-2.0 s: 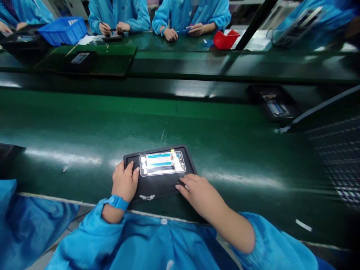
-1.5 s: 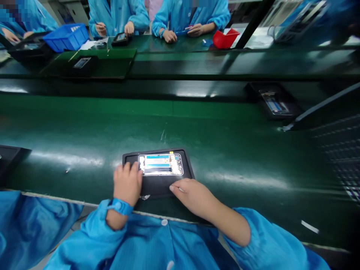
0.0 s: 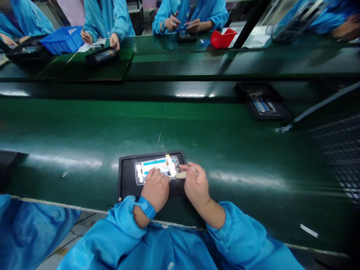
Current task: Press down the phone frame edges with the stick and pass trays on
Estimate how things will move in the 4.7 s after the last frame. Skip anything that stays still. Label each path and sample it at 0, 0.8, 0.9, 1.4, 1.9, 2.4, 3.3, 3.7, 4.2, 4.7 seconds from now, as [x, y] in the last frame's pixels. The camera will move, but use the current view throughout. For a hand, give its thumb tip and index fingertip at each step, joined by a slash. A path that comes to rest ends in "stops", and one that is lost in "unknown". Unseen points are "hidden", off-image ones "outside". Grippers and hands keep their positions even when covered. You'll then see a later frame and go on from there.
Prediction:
cream pressing stick: [181, 175] [180, 176] [180, 173] [179, 172] [178, 171] [177, 171] [171, 164] stops
left hand: [167, 180]/[169, 181] [165, 181]/[170, 181] [165, 181]/[169, 181] [161, 176]/[162, 175] [148, 172]/[145, 166] [166, 167]/[166, 164] stops
right hand: [190, 167]/[187, 163] [175, 170]/[170, 174] [174, 169]/[170, 174] [186, 160]/[183, 159] [185, 159]/[182, 158] [184, 159]/[180, 159] [176, 151]/[174, 152] [176, 153]/[174, 152] [166, 156]/[163, 160] [177, 152]/[173, 156]

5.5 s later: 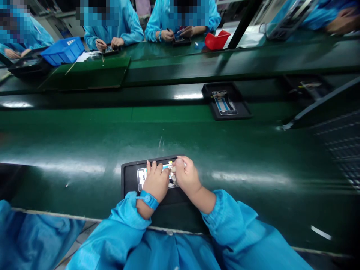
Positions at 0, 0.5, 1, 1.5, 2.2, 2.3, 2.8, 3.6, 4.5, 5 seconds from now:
cream pressing stick: [173, 170] hidden hidden hidden [204, 160] [202, 159] [198, 160] hidden hidden hidden
black tray with phone frame: [156, 182] [156, 182] [156, 182] [153, 176] [167, 189] [154, 170] [22, 170] stops
black tray with phone frame: [226, 101] [226, 101] [226, 101] [226, 101] [226, 101] [226, 101] [226, 101] [204, 98] [197, 101] [184, 136]
left hand: [167, 174]/[169, 169] [161, 172]/[164, 167] [161, 166]/[161, 164] [149, 158]/[145, 152] [131, 182]/[132, 182] [113, 176]/[116, 176] [112, 177]/[110, 175] [133, 175]/[127, 170] [134, 173]/[129, 167] [135, 170]/[132, 166]
right hand: [178, 160]/[176, 158] [168, 159]/[165, 160] [175, 151]/[171, 150] [178, 150]/[174, 149] [204, 152]/[204, 152] [204, 153]/[204, 151] [199, 150]/[198, 150] [211, 117]/[215, 113] [212, 119]/[215, 116] unknown

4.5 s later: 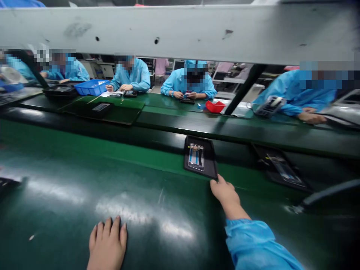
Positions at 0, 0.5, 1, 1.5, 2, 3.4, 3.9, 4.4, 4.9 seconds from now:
cream pressing stick: hidden hidden hidden hidden hidden outside outside outside [194, 268]
black tray with phone frame: [200, 157] [188, 191] [163, 260] outside outside outside stops
left hand: [121, 230]/[116, 218] [123, 228]/[121, 218] [130, 251]/[129, 233] [126, 256]/[129, 238] [134, 264]/[135, 246] outside outside outside [171, 263]/[173, 254]

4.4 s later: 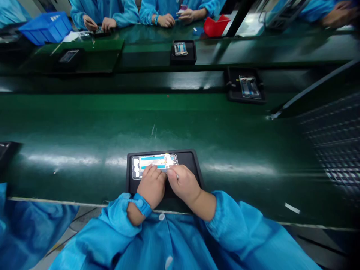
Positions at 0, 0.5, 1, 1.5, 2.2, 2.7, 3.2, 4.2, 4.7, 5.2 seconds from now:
cream pressing stick: [176, 175] [181, 166] [179, 166] [173, 159] [172, 160] [172, 158] [173, 156] [175, 157] [192, 153] [193, 150]
black tray with phone frame: [164, 174] [164, 174] [164, 174] [164, 174] [164, 174] [164, 174] [164, 174] [160, 183] [162, 192] [52, 140]
left hand: [163, 178]/[166, 177] [164, 167]/[166, 163] [161, 165]/[161, 166] [162, 165]/[164, 161] [161, 166]/[165, 162] [161, 167]/[165, 161] [160, 164]/[163, 160] [134, 161]/[135, 160] [132, 172]/[135, 172] unknown
right hand: [171, 170]/[167, 174] [195, 152]/[186, 152] [190, 151]/[183, 152] [182, 146]/[178, 146] [178, 151]/[176, 148] [167, 154]/[164, 153] [181, 141]/[176, 146] [184, 141]/[180, 143] [191, 137]/[189, 142] [196, 139]/[193, 141]

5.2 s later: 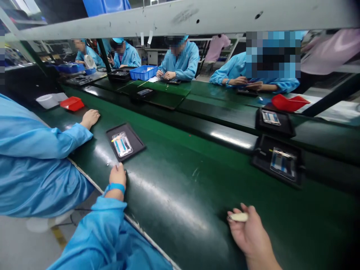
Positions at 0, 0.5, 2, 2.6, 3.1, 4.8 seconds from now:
cream pressing stick: [239, 217] [235, 215] hidden hidden [265, 205] hidden
black tray with tape marks: [278, 160] [278, 160] [264, 150] [261, 152] [257, 158] hidden
phone frame with blue strips: [283, 164] [283, 164] [270, 152] [273, 154] [267, 159] hidden
right hand: [246, 205]/[241, 205] [244, 205]/[240, 204] [269, 170]/[271, 173] [267, 167]/[269, 168] [265, 180]/[260, 183] unknown

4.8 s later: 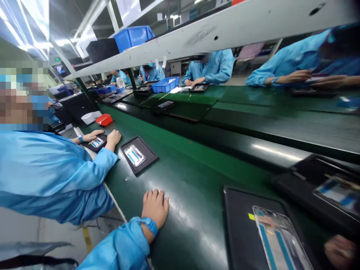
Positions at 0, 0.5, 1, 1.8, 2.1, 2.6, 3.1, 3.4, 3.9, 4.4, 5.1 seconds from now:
black tray with tape marks: hidden hidden [210, 222] [165, 214] [161, 234] [170, 234] [172, 230] [170, 227] [161, 212] [179, 217] [199, 229]
phone frame with blue strips: hidden hidden [235, 214] [199, 236] [197, 248] [181, 235] [175, 227] [175, 225] [167, 207] [185, 213] hidden
black tray with phone frame: [267, 232] [267, 232] [267, 232] [267, 232] [267, 232] [267, 232] [267, 232] [267, 232] [261, 246] outside outside
left hand: [166, 198]/[163, 192] [165, 198]/[165, 193] [183, 226]/[191, 219] [142, 201]/[146, 198] [143, 205]/[148, 204] [145, 206]/[151, 205] [146, 203]/[150, 199] [143, 200]/[145, 196] [141, 194]/[140, 190] [157, 192]/[156, 190] [187, 215]/[186, 206]

